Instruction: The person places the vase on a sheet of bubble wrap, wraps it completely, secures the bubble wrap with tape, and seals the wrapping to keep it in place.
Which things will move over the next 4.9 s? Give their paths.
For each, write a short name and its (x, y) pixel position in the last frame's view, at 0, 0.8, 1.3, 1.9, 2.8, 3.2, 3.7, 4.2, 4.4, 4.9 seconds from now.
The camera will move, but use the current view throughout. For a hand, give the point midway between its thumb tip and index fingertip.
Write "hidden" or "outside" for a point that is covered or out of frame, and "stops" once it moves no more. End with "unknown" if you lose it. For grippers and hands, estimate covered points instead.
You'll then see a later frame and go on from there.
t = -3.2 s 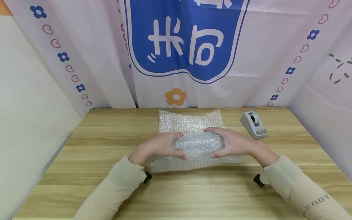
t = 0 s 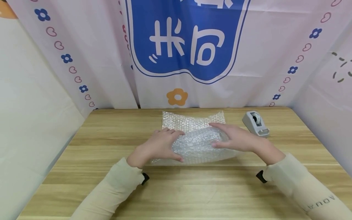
left hand: (180, 146) (180, 145) (181, 147) (182, 143) (179, 135) (178, 136) stops
right hand: (206, 134) (208, 141) (207, 145) (212, 146) (214, 140) (213, 140) (215, 140) (214, 138) stops

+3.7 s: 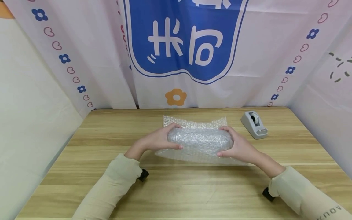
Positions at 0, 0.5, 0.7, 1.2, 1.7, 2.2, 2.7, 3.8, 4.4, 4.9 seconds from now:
vase in bubble wrap: (200, 141) (200, 143) (200, 144) (200, 145) (201, 147) (200, 148) (200, 149) (201, 144) stops
left hand: (178, 136) (176, 137) (175, 136) (175, 136) (175, 138) (173, 136) (173, 137) (187, 147) (186, 144) (187, 144)
right hand: (213, 140) (212, 138) (212, 137) (214, 137) (213, 137) (214, 137) (214, 136) (212, 128) (217, 123) (212, 132)

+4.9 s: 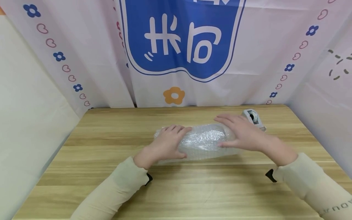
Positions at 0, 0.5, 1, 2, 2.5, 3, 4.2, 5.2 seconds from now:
left hand: (185, 143) (185, 141) (184, 139) (182, 143) (182, 140) (182, 137) (184, 140) (182, 134)
right hand: (211, 131) (208, 139) (207, 138) (206, 140) (204, 137) stops

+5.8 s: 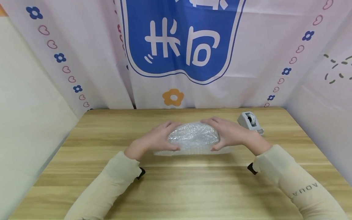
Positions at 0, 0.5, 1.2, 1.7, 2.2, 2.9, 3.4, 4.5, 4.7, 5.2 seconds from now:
vase in bubble wrap: (194, 138) (193, 141) (193, 142) (194, 143) (194, 143) (193, 142) (193, 145) stops

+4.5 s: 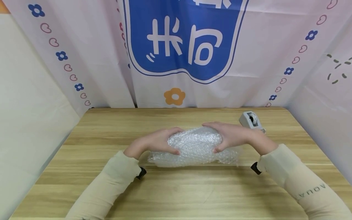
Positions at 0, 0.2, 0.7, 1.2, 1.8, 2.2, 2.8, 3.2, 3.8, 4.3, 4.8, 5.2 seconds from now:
vase in bubble wrap: (194, 146) (194, 146) (194, 145) (193, 144) (193, 144) (192, 143) (193, 142) (193, 141) (195, 143) (193, 141) stops
left hand: (178, 142) (178, 141) (177, 139) (178, 136) (181, 141) (184, 149) (183, 144) (183, 145) (181, 140) (180, 138) (181, 140) (179, 143)

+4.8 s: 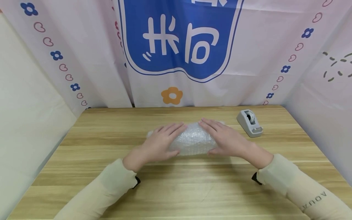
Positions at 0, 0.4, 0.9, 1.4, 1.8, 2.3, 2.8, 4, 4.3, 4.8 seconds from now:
left hand: (178, 139) (176, 142) (177, 144) (181, 146) (180, 140) (181, 140) (183, 141) (185, 134) stops
right hand: (198, 138) (197, 135) (196, 137) (202, 139) (203, 134) (203, 130) (203, 129) (196, 121) (199, 122) (222, 114)

